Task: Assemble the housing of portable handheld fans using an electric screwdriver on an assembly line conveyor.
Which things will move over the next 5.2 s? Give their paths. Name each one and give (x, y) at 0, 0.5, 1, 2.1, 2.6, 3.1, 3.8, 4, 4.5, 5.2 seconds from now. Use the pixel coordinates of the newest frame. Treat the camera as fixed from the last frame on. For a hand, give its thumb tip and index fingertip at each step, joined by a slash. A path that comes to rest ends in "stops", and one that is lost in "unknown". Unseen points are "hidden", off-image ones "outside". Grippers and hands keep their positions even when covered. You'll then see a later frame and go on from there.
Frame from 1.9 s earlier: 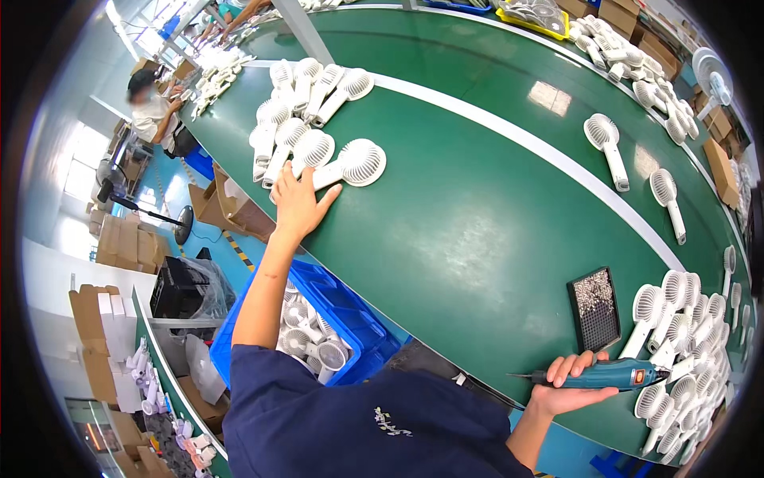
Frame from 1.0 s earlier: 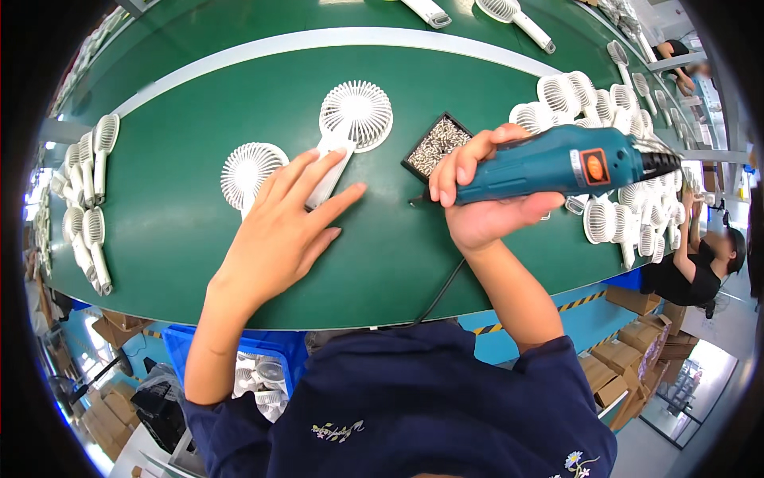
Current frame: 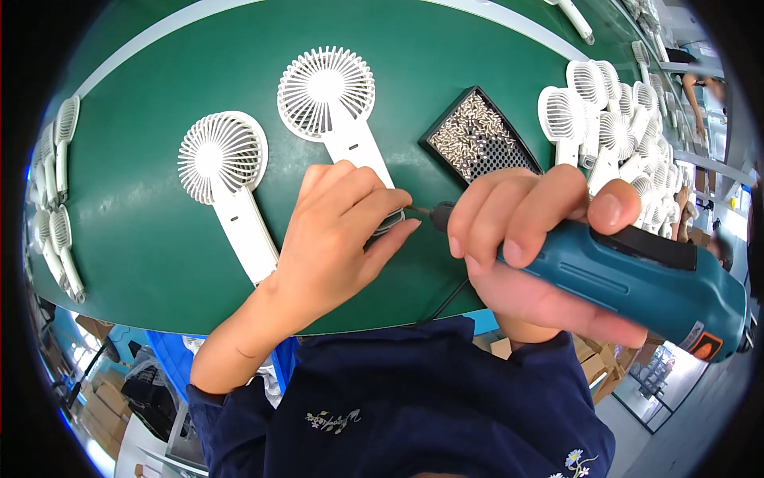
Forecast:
teal electric screwdriver: (615, 275) (605, 287) (652, 211) (641, 189) (644, 262) (605, 297) (622, 254) (619, 288) (627, 260) (603, 291)
white handheld fan: (339, 123) (330, 131) (366, 119) (407, 122) (389, 132) (371, 138) (378, 138) (380, 139) (379, 141) (365, 140)
left hand: (397, 227)/(402, 207) (393, 219)/(401, 205) (379, 217)/(390, 199) (397, 218)/(413, 195) (402, 225)/(421, 183) (408, 225)/(428, 183) (413, 232)/(419, 218) (413, 228)/(419, 212) (413, 235)/(419, 220) (400, 219)/(427, 169)
right hand: (633, 362)/(627, 211) (566, 385)/(530, 217) (669, 280)/(660, 154) (655, 259)/(629, 124) (674, 347)/(684, 201) (602, 385)/(599, 240) (651, 331)/(629, 183) (649, 364)/(664, 233) (663, 328)/(647, 186) (612, 386)/(622, 229)

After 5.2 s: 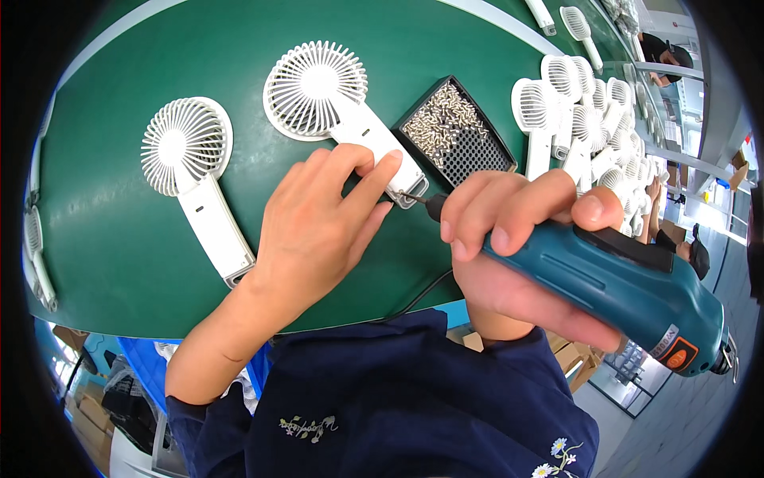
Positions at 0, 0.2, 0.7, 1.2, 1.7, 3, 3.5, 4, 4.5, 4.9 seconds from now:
teal electric screwdriver: (591, 275) (589, 278) (605, 286) (598, 264) (635, 193) (617, 230) (610, 239) (615, 191) (620, 220) (621, 224)
white handheld fan: (343, 118) (340, 123) (343, 107) outside hidden hidden hidden hidden hidden hidden
white handheld fan: (198, 182) (198, 182) (198, 182) (198, 182) (238, 209) (345, 211) (347, 213) (347, 216) (340, 218) (341, 219)
left hand: (372, 210)/(401, 157) (370, 209)/(400, 159) (383, 209)/(400, 157) (336, 15)/outside (283, 234)/(291, 185) (406, 221)/(416, 204) (402, 215)/(408, 189) (397, 194)/(400, 184) (380, 190)/(394, 169) (398, 178)/(408, 159)
right hand: (603, 371)/(611, 210) (602, 368)/(609, 206) (598, 374)/(616, 215) (617, 297)/(596, 218) (639, 247)/(616, 128) (666, 298)/(652, 163) (623, 333)/(611, 156) (651, 289)/(592, 112) (622, 316)/(560, 133) (645, 308)/(630, 157)

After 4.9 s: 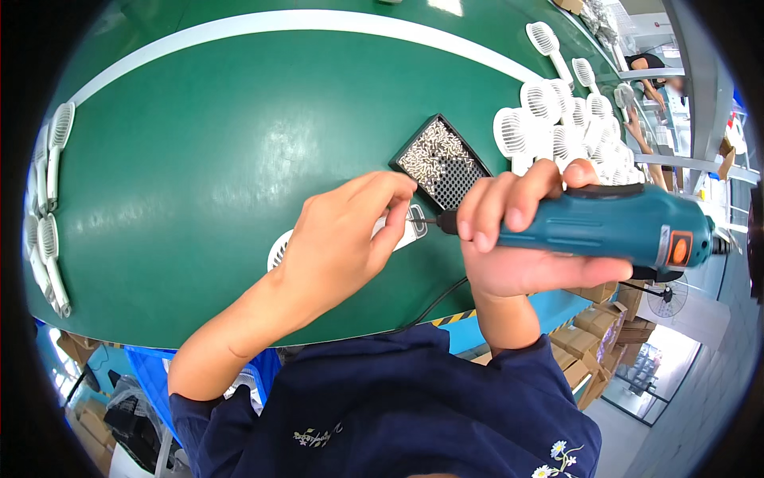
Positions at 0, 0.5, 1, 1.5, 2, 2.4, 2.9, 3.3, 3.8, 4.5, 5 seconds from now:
teal electric screwdriver: (585, 225) (592, 207) (589, 229) (579, 224) (592, 232) (584, 214) (583, 215) (593, 268) (578, 277) (580, 267) (546, 261)
white handheld fan: (346, 240) (346, 243) (347, 243) (343, 243) (347, 243) (343, 241) (346, 240) (344, 244) (344, 242) (295, 240) outside
left hand: (393, 205)/(400, 189) (409, 228)/(407, 203) (401, 236)/(417, 199) (397, 238)/(413, 200) (405, 230)/(423, 192) (409, 241)/(405, 229) (411, 249)/(402, 236) (403, 256)/(414, 215) (390, 256)/(409, 212) (337, 245)/(355, 209) (323, 6)/outside
right hand: (624, 299)/(581, 165) (645, 260)/(600, 149) (609, 316)/(562, 166) (589, 318)/(512, 167) (629, 296)/(589, 164) (636, 265)/(588, 159) (639, 253)/(593, 161) (623, 325)/(599, 213) (586, 344)/(549, 227) (600, 307)/(574, 227) (568, 275)/(528, 228)

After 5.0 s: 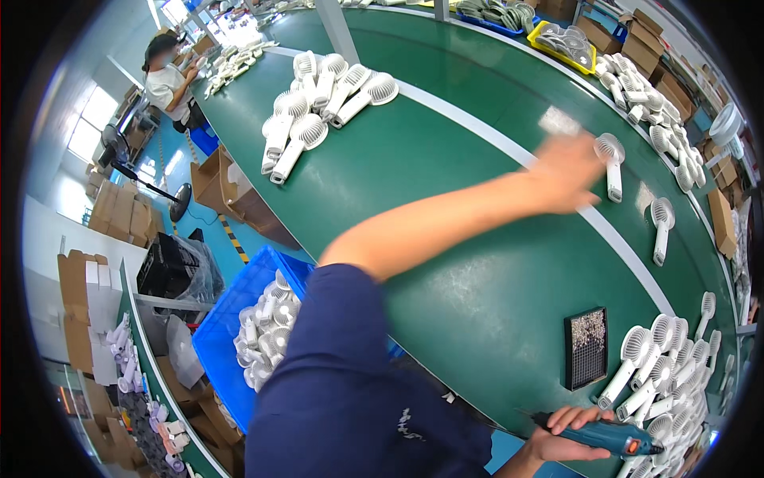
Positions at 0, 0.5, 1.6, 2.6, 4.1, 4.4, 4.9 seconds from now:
teal electric screwdriver: (603, 435) (587, 404) (609, 357) (560, 384) (664, 395) (655, 381) (631, 376)
black tray of screws: (586, 348) (586, 348) (587, 345) (566, 363) (585, 338) stops
white handheld fan: (301, 143) (311, 143) (518, 335) (534, 289) (519, 273) stops
white handheld fan: hidden hidden (490, 241) (481, 223) stops
left hand: (590, 199)/(606, 161) (311, 156)/(284, 131) (481, 349)/(514, 298) (513, 320)/(533, 266) (559, 281)/(581, 275) (556, 295)/(574, 292) (515, 335)/(537, 325)
right hand: (608, 451)/(607, 408) (598, 417)/(583, 381) (575, 376)/(604, 364) (540, 403)/(565, 398) (675, 410)/(674, 366) (663, 396)/(659, 353) (627, 429)/(643, 345)

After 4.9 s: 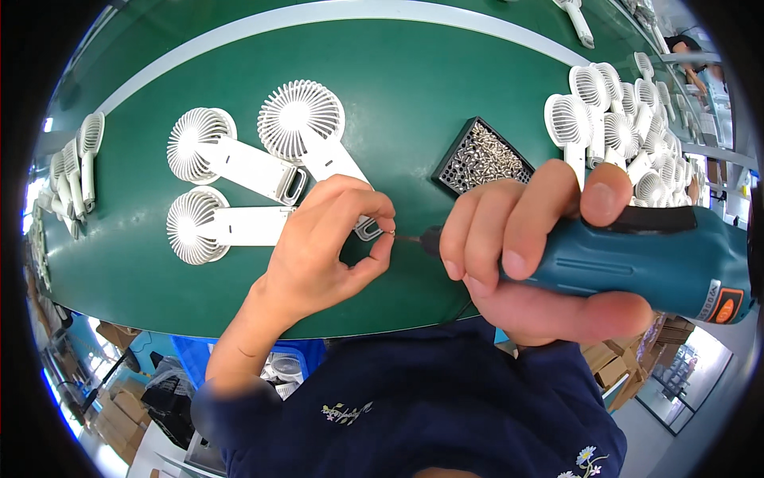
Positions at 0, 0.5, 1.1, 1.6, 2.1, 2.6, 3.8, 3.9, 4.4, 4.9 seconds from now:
teal electric screwdriver: (609, 259) (590, 246) (565, 282) (552, 255) (634, 198) (617, 197) (620, 195) (619, 208) (604, 294) (588, 305)
white handheld fan: (320, 149) (319, 147) (319, 143) (319, 141) (351, 156) (365, 155) (363, 169) stops
left hand: (378, 234)/(388, 213) (377, 239)/(388, 216) (380, 233)/(391, 204) (381, 225)/(393, 190) (410, 230)/(415, 191) (414, 238)/(429, 179) (415, 236)/(425, 193) stops
right hand: (637, 354)/(610, 191) (630, 344)/(565, 162) (548, 398)/(520, 195) (524, 359)/(446, 188) (673, 251)/(635, 137) (641, 251)/(589, 135) (643, 252)/(585, 135) (626, 272)/(572, 145) (610, 383)/(610, 243) (543, 387)/(552, 246)

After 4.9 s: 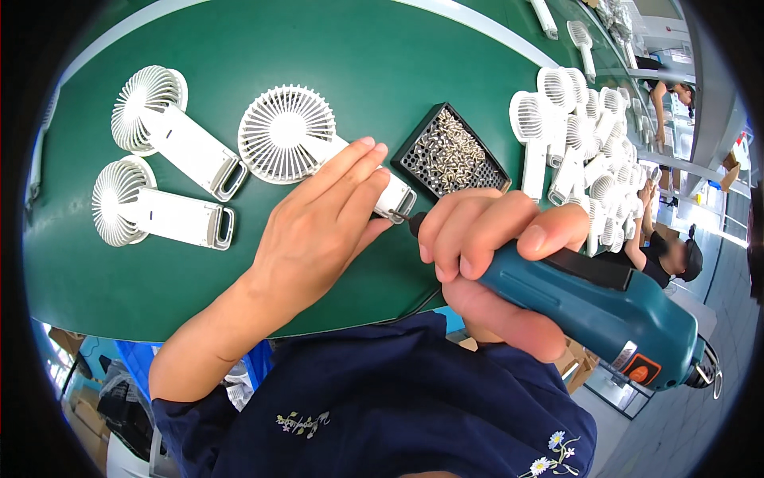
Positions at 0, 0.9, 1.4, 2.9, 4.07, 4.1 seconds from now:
teal electric screwdriver: (579, 299) (611, 216) (599, 198) (606, 228) (591, 241) (594, 244)
white handheld fan: (320, 152) outside hidden hidden hidden hidden
white handheld fan: (174, 129) (187, 123) (289, 210) (292, 214) stops
left hand: (372, 220)/(380, 174) (204, 165)/(235, 118) (337, 233)/(355, 177) (361, 230)/(355, 195) (362, 227)/(351, 205) (362, 228)/(352, 205)
right hand: (530, 384)/(544, 238) (631, 249)/(608, 164) (620, 230)/(583, 137) (629, 315)/(604, 137) (624, 314)/(611, 178) (626, 314)/(615, 180)

